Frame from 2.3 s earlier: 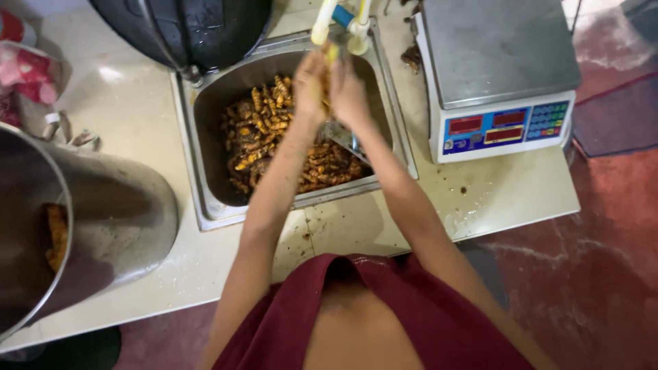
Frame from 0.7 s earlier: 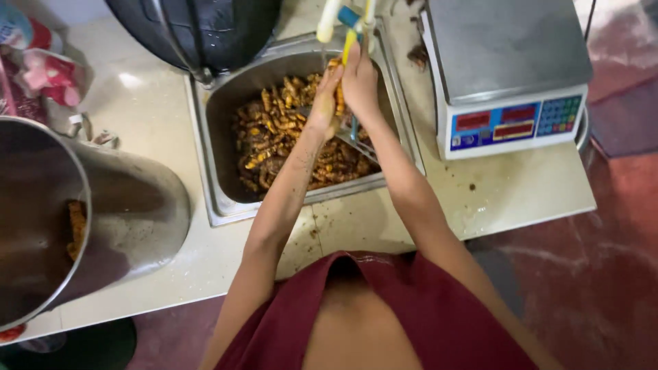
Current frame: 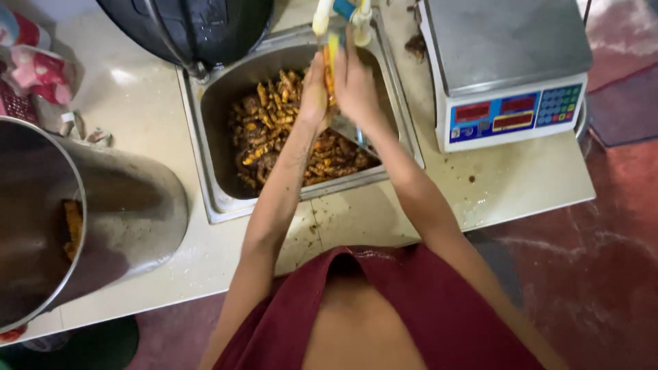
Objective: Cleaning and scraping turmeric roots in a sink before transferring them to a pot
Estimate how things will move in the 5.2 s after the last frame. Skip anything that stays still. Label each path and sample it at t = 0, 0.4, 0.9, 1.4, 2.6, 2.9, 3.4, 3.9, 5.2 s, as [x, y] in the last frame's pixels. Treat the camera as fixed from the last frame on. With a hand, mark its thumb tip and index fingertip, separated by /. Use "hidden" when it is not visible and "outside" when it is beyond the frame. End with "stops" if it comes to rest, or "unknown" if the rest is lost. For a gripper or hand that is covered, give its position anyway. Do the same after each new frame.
yellow and teal scrub brush: [335, 56] [337, 49] [332, 96] [342, 112] [361, 136] [371, 137] [371, 139] [329, 102] [349, 75]
orange turmeric root: [328, 76] [336, 93] [321, 72] [331, 73] hidden hidden hidden hidden hidden
branched orange turmeric root: hidden hidden hidden hidden hidden hidden [257, 140] [321, 70] [337, 66]
left hand: [315, 57]/[329, 57] [330, 68]/[335, 74] [311, 49]/[332, 45] [332, 56]/[338, 42] unknown
right hand: [332, 61]/[335, 61] [340, 39]/[336, 67] [324, 83]/[316, 87] [337, 70]/[330, 103] [366, 120]/[350, 124] [377, 116]/[355, 121] [373, 115]/[357, 128] [331, 100]/[343, 74] [353, 65]/[348, 59]

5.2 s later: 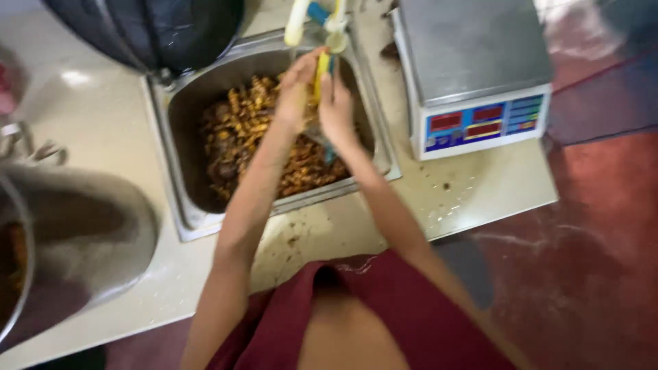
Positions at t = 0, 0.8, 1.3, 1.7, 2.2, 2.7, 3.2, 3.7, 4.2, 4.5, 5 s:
yellow and teal scrub brush: [326, 84] [328, 100] [305, 132] [317, 112] [317, 135] [333, 125] [322, 101] [312, 118] [319, 93] [322, 72] [314, 98]
branched orange turmeric root: [314, 76] [317, 70] [308, 58] [314, 75] [308, 73] [309, 82] [310, 76] [305, 65] [307, 74] [310, 83] [305, 70]
left hand: [316, 59]/[331, 49] [310, 60]/[321, 42] [303, 50]/[322, 50] [311, 63]/[319, 64] [303, 52]/[300, 40] [313, 57]/[301, 28] [313, 48]/[308, 27] [300, 36]/[301, 12] [305, 56]/[310, 43] [303, 45]/[312, 32] [300, 54]/[323, 46]
right hand: [329, 75]/[325, 67] [325, 90]/[309, 95] [305, 110]/[301, 126] [318, 94]/[309, 116] [316, 131]/[311, 111] [336, 124]/[342, 96] [319, 99]/[319, 76] [314, 107]/[307, 116] [318, 92]/[319, 69] [322, 65]/[312, 53] [316, 114]/[307, 105]

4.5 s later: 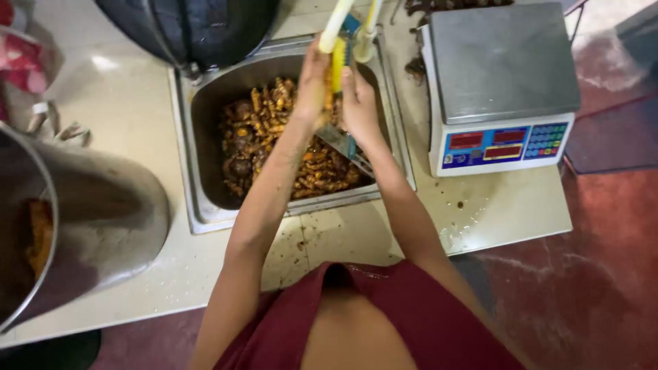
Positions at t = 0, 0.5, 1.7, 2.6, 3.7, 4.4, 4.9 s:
yellow and teal scrub brush: [342, 76] [332, 101] [348, 112] [341, 118] [354, 83] [343, 121] [383, 73]
branched orange turmeric root: [329, 86] [326, 73] [335, 116] [322, 92] [320, 94] [333, 74] [343, 111]
left hand: [327, 48]/[336, 36] [322, 57]/[346, 51] [335, 107]/[339, 86] [318, 77]/[332, 85] [312, 75]/[311, 84] [320, 65]/[330, 71] [328, 90]/[341, 101]
right hand: [344, 69]/[334, 56] [332, 117]/[324, 107] [348, 109]/[352, 86] [341, 119]/[339, 104] [353, 88]/[366, 66] [343, 116]/[353, 91] [378, 61]/[381, 55]

